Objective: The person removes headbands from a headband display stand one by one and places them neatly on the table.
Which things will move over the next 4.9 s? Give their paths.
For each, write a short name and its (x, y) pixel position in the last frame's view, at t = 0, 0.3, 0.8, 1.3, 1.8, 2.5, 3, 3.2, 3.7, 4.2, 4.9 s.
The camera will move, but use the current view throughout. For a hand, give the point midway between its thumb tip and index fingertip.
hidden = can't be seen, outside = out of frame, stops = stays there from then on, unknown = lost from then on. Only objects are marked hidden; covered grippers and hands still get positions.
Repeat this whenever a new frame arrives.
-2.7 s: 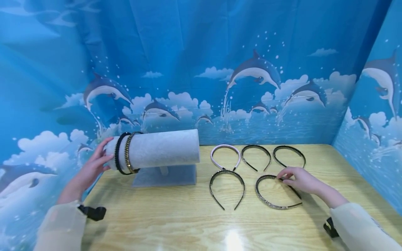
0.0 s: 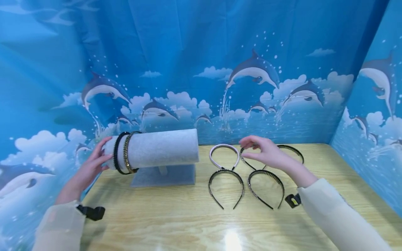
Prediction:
gold-trimmed toothed headband: (126, 151) (126, 151) (126, 151) (126, 151) (126, 152) (136, 150) (148, 149) (156, 148) (172, 147) (178, 147) (173, 147)
right hand: (240, 150) (203, 135) (155, 132) (130, 140) (123, 144) (127, 148) (141, 146) (148, 144) (164, 142) (172, 141) (168, 139)

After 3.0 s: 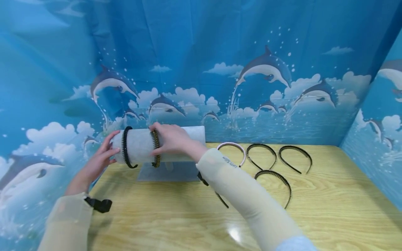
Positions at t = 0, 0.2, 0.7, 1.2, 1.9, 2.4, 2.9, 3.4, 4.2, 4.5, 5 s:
gold-trimmed toothed headband: (156, 145) (163, 144) (179, 144) (185, 144) (180, 144) (180, 144) (179, 144) (186, 144) (202, 143) stops
right hand: (148, 142) (155, 141) (172, 139) (180, 138) (176, 136) (176, 137) (173, 141) (180, 139) (197, 136) (196, 137) (196, 142)

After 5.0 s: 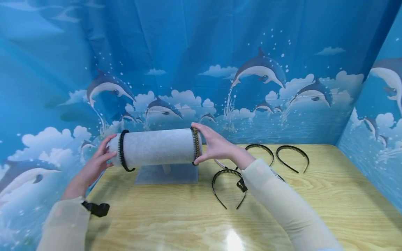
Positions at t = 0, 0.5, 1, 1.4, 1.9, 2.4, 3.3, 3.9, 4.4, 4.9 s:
gold-trimmed toothed headband: (197, 144) (198, 143) (206, 142) (228, 146) (282, 152) (329, 161) (318, 178) (307, 176) (303, 179) (303, 183)
right hand: (192, 143) (193, 141) (201, 141) (222, 145) (275, 151) (322, 159) (318, 171) (307, 172) (302, 177) (301, 183)

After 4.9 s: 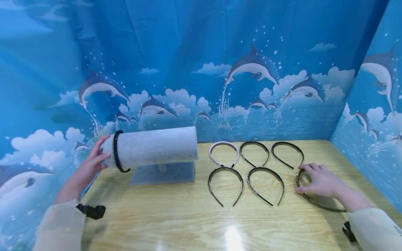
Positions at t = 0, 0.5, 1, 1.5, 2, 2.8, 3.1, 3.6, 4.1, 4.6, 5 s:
gold-trimmed toothed headband: (298, 178) (298, 180) (299, 178) (299, 178) (297, 174) (296, 170) stops
right hand: (296, 179) (299, 179) (321, 200) (316, 210) (296, 198) (287, 190) (286, 187) (260, 156) (195, 136) (152, 130) (137, 132)

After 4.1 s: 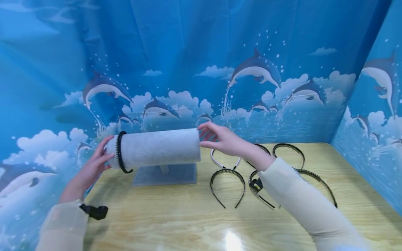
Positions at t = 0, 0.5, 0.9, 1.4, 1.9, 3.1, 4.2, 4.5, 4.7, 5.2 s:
thick black toothed headband: (119, 151) (119, 151) (119, 151) (119, 151) (119, 150) (124, 150) (128, 148) (127, 148) (130, 149) (151, 147)
right hand: (198, 137) (156, 131) (141, 133) (125, 139) (115, 144) (118, 146) (120, 143) (119, 144) (122, 144) (145, 142)

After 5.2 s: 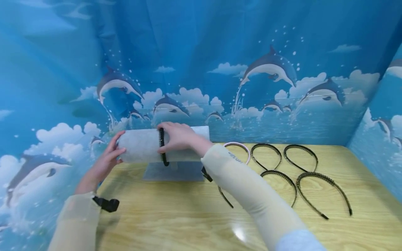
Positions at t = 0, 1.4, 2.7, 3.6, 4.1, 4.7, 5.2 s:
thick black toothed headband: (161, 144) (197, 142) (208, 141) (247, 142) (297, 151) (339, 159) (369, 175)
right hand: (155, 139) (192, 137) (202, 138) (239, 142) (291, 153) (335, 158) (368, 169)

